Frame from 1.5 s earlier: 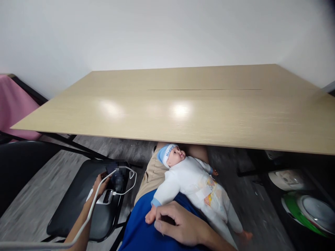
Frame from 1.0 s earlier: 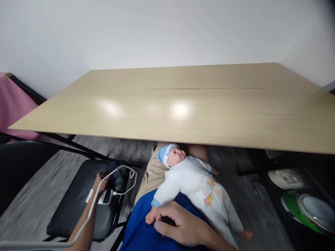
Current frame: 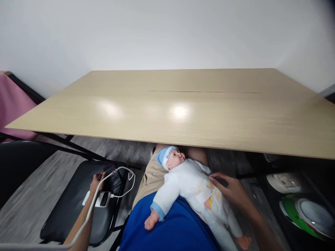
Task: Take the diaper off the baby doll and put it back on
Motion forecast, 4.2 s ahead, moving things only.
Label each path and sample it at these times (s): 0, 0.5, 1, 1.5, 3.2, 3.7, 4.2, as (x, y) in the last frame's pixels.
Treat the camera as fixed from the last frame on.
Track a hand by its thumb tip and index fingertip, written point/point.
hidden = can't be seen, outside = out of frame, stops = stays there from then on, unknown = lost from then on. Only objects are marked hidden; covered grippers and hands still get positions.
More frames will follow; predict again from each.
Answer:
left hand: (105, 173)/(103, 175) (107, 171)/(102, 175) (107, 173)/(103, 176) (105, 178)/(104, 178) (240, 229)/(237, 201) (236, 238)/(230, 210) (229, 235)/(231, 213)
right hand: (211, 178)/(209, 179) (210, 185)/(213, 191) (206, 189)/(213, 196) (200, 218)/(202, 222) unknown

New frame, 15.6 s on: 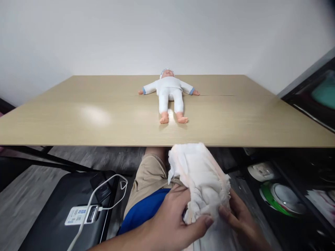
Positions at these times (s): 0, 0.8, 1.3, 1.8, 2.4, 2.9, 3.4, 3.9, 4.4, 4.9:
white disposable diaper: (204, 195) (189, 179) (185, 170) (182, 151) (175, 143) (175, 147) (175, 147) (171, 146) stops
left hand: (214, 218)/(216, 202) (189, 181)/(189, 174) (188, 173)/(185, 174) (175, 139)/(169, 146) (164, 130)/(153, 121) (161, 125)/(157, 122) (153, 121)/(148, 127) (155, 123)/(145, 128) (156, 117)/(155, 113) (170, 119)/(182, 118)
right hand: (216, 203)/(210, 182) (192, 175)/(190, 168) (190, 155)/(188, 155) (188, 140)/(188, 133) (182, 135)/(186, 126) (192, 123)/(198, 118) (195, 126)/(199, 125) (169, 136)/(168, 125) (168, 137)/(166, 125) (168, 138)/(165, 126)

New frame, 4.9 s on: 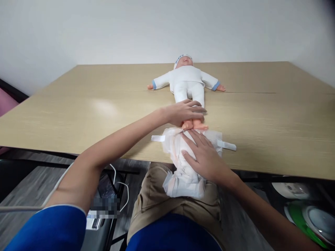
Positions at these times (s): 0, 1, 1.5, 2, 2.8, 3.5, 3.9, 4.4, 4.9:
baby doll in white outfit: (188, 82) (188, 71) (188, 73) (186, 74) (184, 78) (183, 87) stops
white disposable diaper: (185, 162) (183, 116) (183, 107) (183, 110) (183, 110) (186, 92) (182, 88) (181, 100) (181, 108)
left hand: (187, 124)/(203, 124) (203, 41)/(205, 32) (206, 53)/(207, 44) (184, 102)/(191, 94) (169, 112)/(178, 106) (177, 76)/(177, 81) (179, 69)/(177, 73) (169, 75)/(167, 73) (202, 93)/(197, 85)
right hand: (184, 151)/(180, 134) (175, 97)/(174, 90) (187, 90)/(186, 92) unknown

